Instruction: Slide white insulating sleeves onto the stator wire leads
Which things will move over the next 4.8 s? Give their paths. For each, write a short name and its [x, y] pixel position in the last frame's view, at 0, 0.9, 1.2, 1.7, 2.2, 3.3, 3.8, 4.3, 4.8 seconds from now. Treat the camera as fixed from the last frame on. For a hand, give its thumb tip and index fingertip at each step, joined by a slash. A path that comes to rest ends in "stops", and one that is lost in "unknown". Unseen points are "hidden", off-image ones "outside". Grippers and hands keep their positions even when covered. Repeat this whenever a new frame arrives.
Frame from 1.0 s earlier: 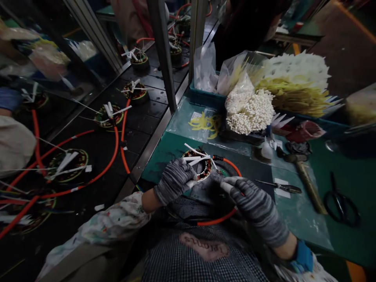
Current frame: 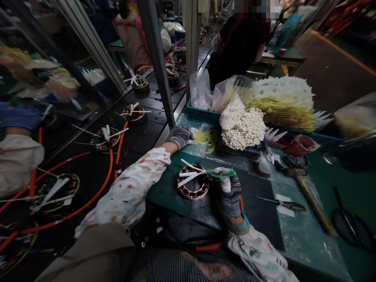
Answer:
copper-wound stator with orange cable: [193, 182] [194, 182] [193, 182] [196, 184] [197, 184] [193, 183] [193, 188] [194, 190] [203, 195]
curved yellow insulating strip: hidden hidden [192, 140] [223, 166] [219, 167] [199, 177] hidden hidden hidden
left hand: [190, 141]/[190, 138] [189, 147]/[187, 141] [190, 147]/[188, 142] [204, 168]/[209, 166] [208, 171]/[208, 172] [194, 182]/[186, 159] [191, 188]/[181, 176] [186, 201]/[181, 179] [198, 205]/[197, 180]
right hand: [221, 173]/[217, 172] [221, 175]/[216, 174] [222, 175]/[217, 174] [225, 168]/[217, 167] [219, 167]/[214, 170] [199, 184]/[192, 176] [187, 204]/[184, 197] [192, 206]/[186, 200] [203, 207]/[200, 197]

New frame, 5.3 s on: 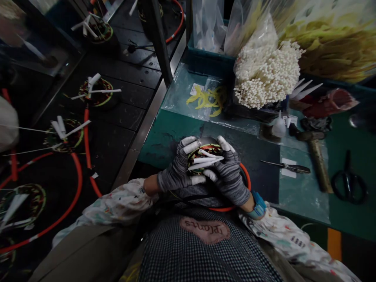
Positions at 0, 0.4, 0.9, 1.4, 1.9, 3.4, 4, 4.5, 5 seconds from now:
copper-wound stator with orange cable: [206, 160] [214, 154] [217, 154] [201, 143] stops
left hand: [206, 175]/[199, 144] [212, 166]/[212, 136] [213, 165]/[218, 137] [196, 145]/[197, 121] [206, 161]/[209, 150] [208, 159]/[206, 155] [209, 159]/[205, 155] [208, 159]/[206, 155] [204, 160]/[204, 154]
right hand: [204, 169]/[201, 157] [218, 165]/[213, 160] [215, 164]/[212, 152] [208, 147]/[203, 148] [258, 105]/[265, 98] [200, 146]/[200, 145] [209, 150]/[207, 148] [211, 167]/[208, 165] [213, 138]/[214, 126]

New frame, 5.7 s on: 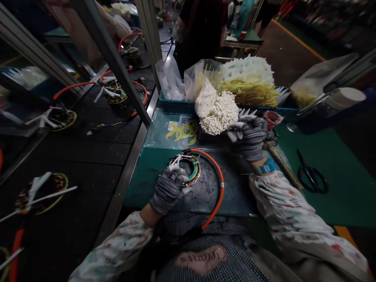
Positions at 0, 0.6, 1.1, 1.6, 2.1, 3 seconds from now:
thin white sleeve: [230, 129] [241, 124] [201, 182] [196, 195] [191, 176] [190, 169]
right hand: [228, 131]/[233, 125] [250, 122]/[256, 123] [219, 169]/[221, 169] [210, 207]/[201, 216] [189, 178]/[188, 170] [190, 164]/[187, 176]

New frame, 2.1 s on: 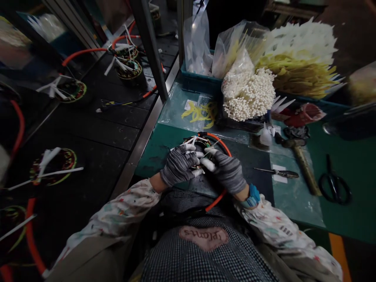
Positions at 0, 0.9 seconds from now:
right hand: [201, 161]/[200, 153] [207, 146]/[200, 158]

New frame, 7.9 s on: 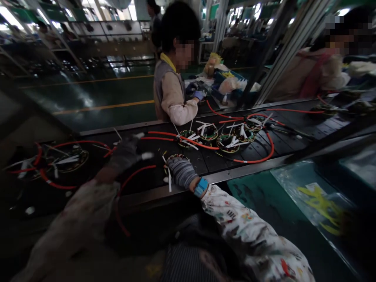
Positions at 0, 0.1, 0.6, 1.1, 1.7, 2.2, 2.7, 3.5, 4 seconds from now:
copper-wound stator with orange cable: [176, 167] [180, 169] [261, 206] [286, 220] [287, 224] [290, 226] [280, 226] [297, 229] [295, 225]

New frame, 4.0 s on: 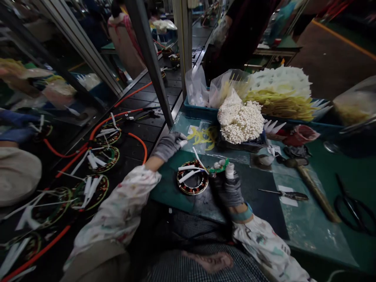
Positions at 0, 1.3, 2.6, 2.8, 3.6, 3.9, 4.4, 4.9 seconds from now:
copper-wound stator with orange cable: [193, 178] [193, 179] [192, 179] [192, 179] [194, 187] [193, 185] [203, 188] [206, 191]
curved yellow insulating strip: hidden [206, 136] [214, 175] [200, 174] hidden hidden hidden hidden
left hand: [186, 144]/[186, 143] [204, 150]/[204, 145] [194, 168]/[187, 146] [191, 177]/[186, 164] [192, 185]/[185, 170] [187, 197]/[182, 171] [195, 199]/[190, 173] [207, 207]/[195, 175]
right hand: [219, 169]/[213, 165] [223, 162]/[213, 164] [216, 168]/[209, 166] [198, 180]/[192, 173] [188, 199]/[187, 193] [192, 201]/[187, 194] [205, 195]/[201, 188] [205, 196]/[202, 189]

